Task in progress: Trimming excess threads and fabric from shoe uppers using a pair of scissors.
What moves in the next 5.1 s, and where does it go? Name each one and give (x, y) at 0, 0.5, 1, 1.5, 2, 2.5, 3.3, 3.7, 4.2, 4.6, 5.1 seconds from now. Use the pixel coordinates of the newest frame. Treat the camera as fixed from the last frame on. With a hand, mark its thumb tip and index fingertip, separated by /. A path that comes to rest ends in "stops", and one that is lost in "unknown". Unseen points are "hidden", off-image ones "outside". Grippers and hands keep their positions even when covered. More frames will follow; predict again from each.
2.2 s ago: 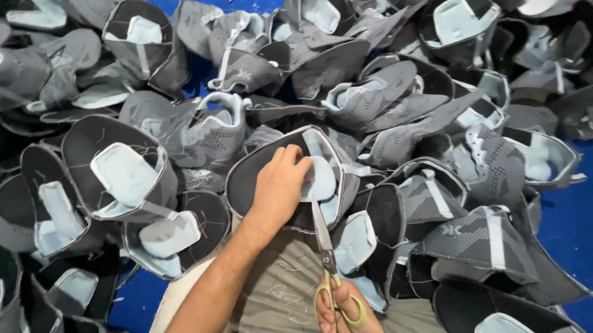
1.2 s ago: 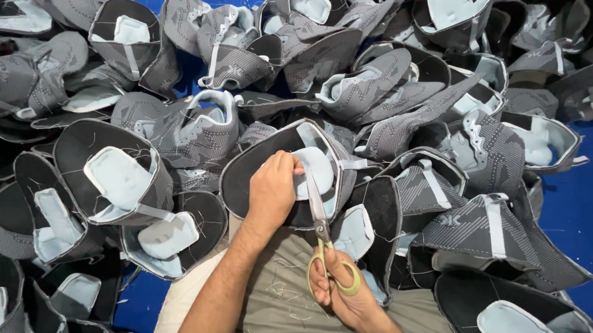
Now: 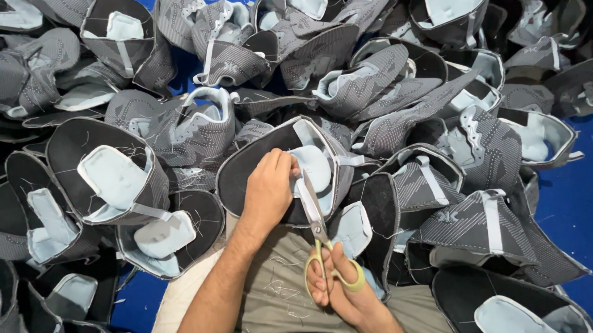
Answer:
left hand: (296, 171)/(290, 170) (300, 177)/(297, 172) (301, 177)/(294, 173) (301, 180)/(295, 173) (301, 177)/(295, 172) (297, 177)/(292, 173) (300, 178)/(297, 169) (296, 176)/(295, 173) (296, 170)/(293, 152) (272, 177)/(278, 168) (228, 145)/(226, 145)
right hand: (340, 244)/(318, 270) (336, 260)/(326, 284) (342, 255)/(324, 281) (334, 251)/(318, 275) (335, 251)/(314, 272) (343, 250)/(323, 278) (348, 252)/(330, 281) (338, 248)/(321, 271) (331, 254)/(322, 277) (328, 259)/(319, 281) (328, 261)/(320, 283)

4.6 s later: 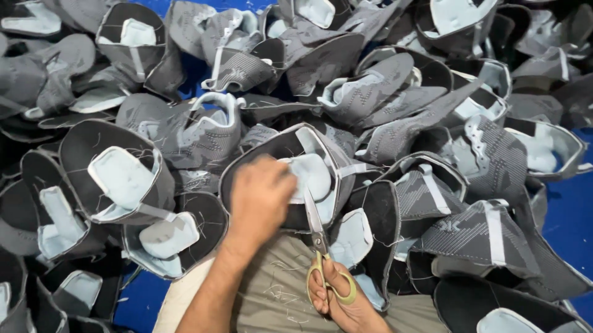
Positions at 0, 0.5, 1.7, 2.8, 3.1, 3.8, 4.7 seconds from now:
yellow-handled scissors: (320, 242) (320, 243) (325, 252) (300, 266) (307, 264) (303, 265) (292, 265)
gray knit shoe upper: (286, 179) (289, 179) (277, 173) (265, 170) (262, 170) (262, 171) (273, 176)
left hand: (273, 177)/(279, 168) (230, 146)/(228, 145) (247, 206)/(250, 194) (249, 214)/(246, 211) (249, 211)/(243, 207) (250, 198)/(244, 200) (264, 171)/(251, 155)
right hand: (328, 259)/(320, 281) (328, 261)/(321, 283) (321, 280)/(320, 289) (318, 289)/(311, 301) (323, 289)/(322, 303) (335, 280)/(313, 299) (307, 289)/(306, 305)

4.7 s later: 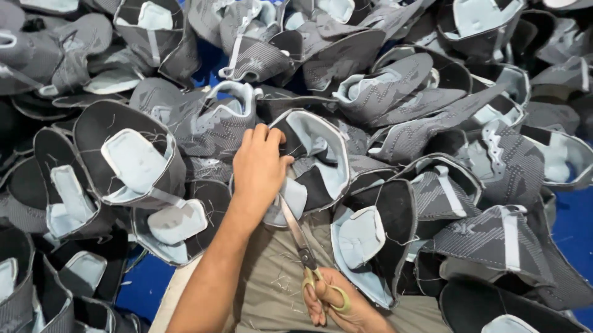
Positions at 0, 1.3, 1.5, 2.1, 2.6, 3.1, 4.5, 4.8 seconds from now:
yellow-handled scissors: (307, 258) (343, 248) (333, 250) (305, 247) (325, 252) (318, 259) (317, 257) (309, 250)
gray knit shoe upper: (298, 166) (285, 171) (287, 172) (295, 175) (293, 177) (292, 175) stops
left hand: (291, 161)/(281, 143) (288, 239)/(296, 222) (273, 215)/(269, 201) (256, 177)/(253, 178) (255, 189)/(255, 185) (273, 192)/(267, 192) (271, 191)/(267, 192) (267, 190)/(264, 192)
right hand: (322, 284)/(316, 299) (340, 278)/(332, 283) (327, 278)/(324, 281) (327, 262)/(307, 285) (348, 279)/(325, 291) (336, 277)/(321, 299) (346, 272)/(321, 295) (334, 269)/(315, 287)

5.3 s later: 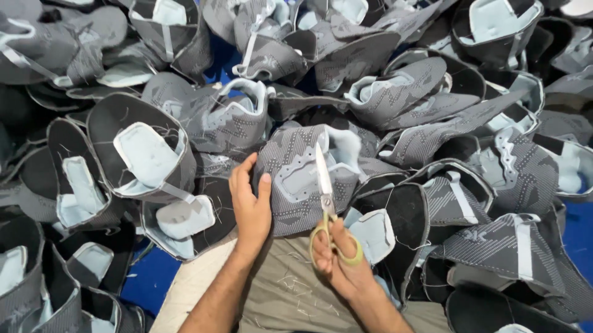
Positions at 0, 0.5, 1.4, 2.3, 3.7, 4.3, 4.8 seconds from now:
yellow-handled scissors: (328, 205) (307, 228) (341, 246) (325, 265) (320, 249) (350, 259) (327, 265)
gray knit shoe upper: (304, 178) (310, 181) (304, 185) (305, 186) (298, 187) (310, 180) (322, 174)
left hand: (267, 177)/(254, 159) (277, 182)/(257, 158) (270, 181)/(255, 163) (270, 197)/(266, 175) (226, 189)/(221, 181) (313, 173)/(310, 153) (272, 214)/(288, 210)
right hand: (342, 221)/(324, 239) (343, 240)/(308, 269) (360, 271)/(340, 286) (331, 296)/(327, 306) (323, 276)/(320, 288) (339, 284)/(336, 290) (317, 289)/(325, 295)

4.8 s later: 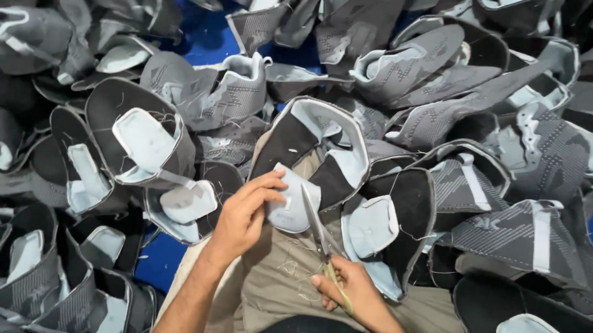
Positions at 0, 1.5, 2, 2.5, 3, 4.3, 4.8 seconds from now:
yellow-handled scissors: (323, 253) (354, 250) (335, 243) (340, 244) (336, 252) (386, 241) (341, 251)
gray knit shoe upper: (310, 162) (296, 179) (295, 174) (298, 177) (298, 181) (319, 183) (329, 197)
left hand: (260, 207)/(275, 202) (254, 173)/(247, 158) (284, 200)/(279, 183) (278, 180)/(263, 163) (273, 173)/(248, 148) (311, 222)/(299, 194) (303, 192)/(287, 172)
right hand: (313, 278)/(323, 283) (332, 273)/(334, 279) (336, 270)/(333, 284) (342, 271)/(334, 282) (344, 281)/(330, 289) (378, 269)/(364, 275) (368, 282)/(334, 290)

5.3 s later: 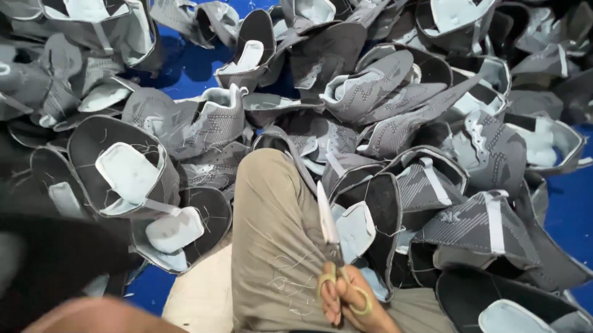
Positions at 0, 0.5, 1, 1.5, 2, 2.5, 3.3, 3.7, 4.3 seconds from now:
yellow-handled scissors: (334, 250) (359, 259) (345, 252) (314, 228) (266, 249) (264, 181) (244, 181) (304, 239) (332, 252)
gray knit shoe upper: (368, 88) (376, 93) (350, 74) (253, 153) (179, 187) (174, 216) (120, 238) (200, 169) (293, 182)
gray knit shoe upper: (410, 125) (410, 125) (445, 122) (374, 158) (347, 187) stops
gray knit shoe upper: (406, 100) (406, 100) (410, 82) (307, 65) (296, 97) hidden hidden hidden (168, 155)
left hand: (198, 194)/(179, 172) (363, 117)/(352, 90) (356, 113)/(335, 65) (265, 201)/(246, 187) (136, 210)/(119, 207) (125, 256)/(97, 253) (62, 300)/(11, 288) (160, 312)/(126, 281) (278, 162)/(283, 139)
right hand: (343, 283)/(333, 293) (351, 286)/(343, 291) (331, 274)/(335, 283) (321, 239)/(304, 260) (278, 271)/(264, 288) (256, 200)/(248, 211) (253, 205)/(253, 231) (287, 277)/(289, 270) (316, 281)/(320, 283)

